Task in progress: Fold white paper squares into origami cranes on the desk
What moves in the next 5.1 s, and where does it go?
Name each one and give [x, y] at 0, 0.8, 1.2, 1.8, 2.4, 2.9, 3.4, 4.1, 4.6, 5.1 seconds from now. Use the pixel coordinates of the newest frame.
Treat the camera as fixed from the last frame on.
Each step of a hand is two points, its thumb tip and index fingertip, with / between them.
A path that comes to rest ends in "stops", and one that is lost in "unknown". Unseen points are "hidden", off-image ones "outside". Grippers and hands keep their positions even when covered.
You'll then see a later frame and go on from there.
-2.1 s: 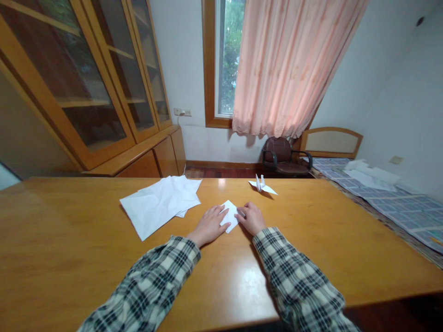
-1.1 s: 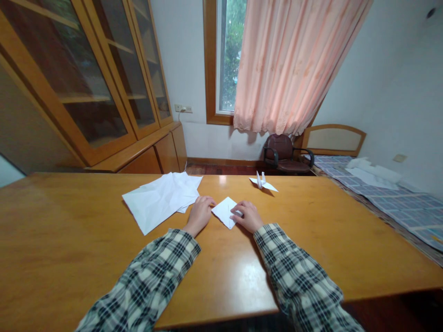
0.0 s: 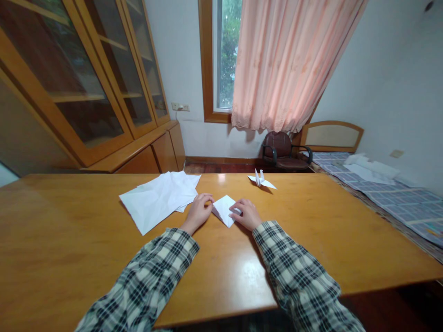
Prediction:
left hand: [210, 205]/[214, 204] [219, 205]/[222, 197] [220, 205]/[222, 199] [222, 204]/[222, 201] [223, 204]/[224, 201] [224, 204]/[224, 203] [222, 204]/[223, 204] [222, 212]/[219, 213] [225, 214]/[219, 219] [220, 220]/[217, 220]

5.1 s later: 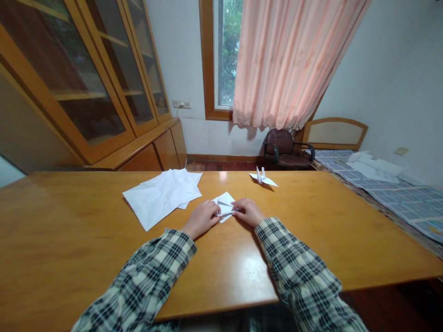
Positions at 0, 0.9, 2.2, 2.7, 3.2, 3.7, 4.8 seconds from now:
left hand: [222, 217]/[219, 216] [220, 209]/[214, 215] [219, 208]/[214, 213] [218, 209]/[216, 211] [219, 210]/[223, 199] [220, 210]/[224, 205] [220, 210]/[223, 205]

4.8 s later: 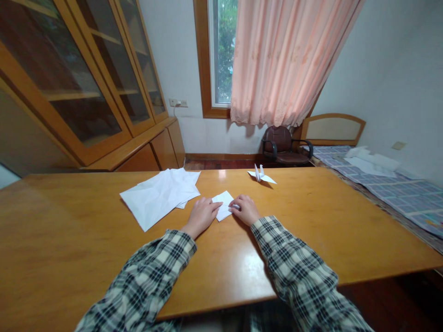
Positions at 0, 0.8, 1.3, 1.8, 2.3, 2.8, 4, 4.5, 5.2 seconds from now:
folded white paper square: [224, 206] [223, 206] [224, 206] [224, 205] [226, 210] [229, 214] [228, 216] [228, 218] [229, 219]
left hand: [219, 209]/[221, 204] [219, 209]/[221, 204] [218, 209]/[221, 204] [218, 209]/[223, 205] [220, 212]/[228, 207] [223, 214]/[230, 213] [222, 212]/[223, 203] [221, 211]/[224, 206] [220, 211]/[223, 210]

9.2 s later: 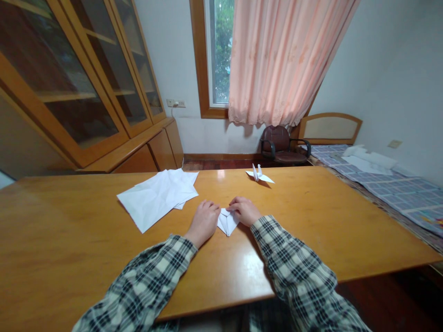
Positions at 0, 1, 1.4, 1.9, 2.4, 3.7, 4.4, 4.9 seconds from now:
left hand: [217, 213]/[222, 213] [219, 214]/[222, 212] [220, 213]/[220, 209] [220, 213]/[221, 210] [220, 213]/[222, 206] [221, 213]/[224, 205] [217, 204]/[219, 211] [217, 211]/[216, 215]
right hand: [232, 210]/[226, 211] [237, 208]/[232, 208] [235, 211]/[234, 209] [235, 205]/[236, 206] [236, 205]/[232, 206] [236, 198]/[239, 211] stops

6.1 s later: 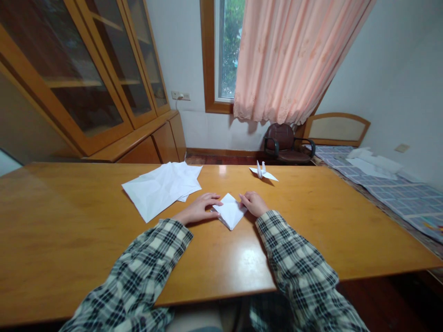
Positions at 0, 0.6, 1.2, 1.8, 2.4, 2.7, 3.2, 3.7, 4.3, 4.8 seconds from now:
left hand: [219, 216]/[223, 206] [220, 214]/[222, 206] [221, 219]/[223, 206] [220, 220]/[222, 206] [219, 219]/[223, 207] [218, 219]/[223, 207] [217, 213]/[222, 206] [216, 213]/[225, 203] [218, 203]/[223, 199] [213, 202]/[218, 198]
right hand: [239, 195]/[241, 208] [239, 195]/[241, 208] [239, 195]/[241, 208] [239, 195]/[241, 208] [238, 195]/[240, 208] [238, 195]/[241, 208] [238, 195]/[241, 208] [238, 195]/[241, 208] [236, 197]/[240, 198] [238, 200]/[240, 201]

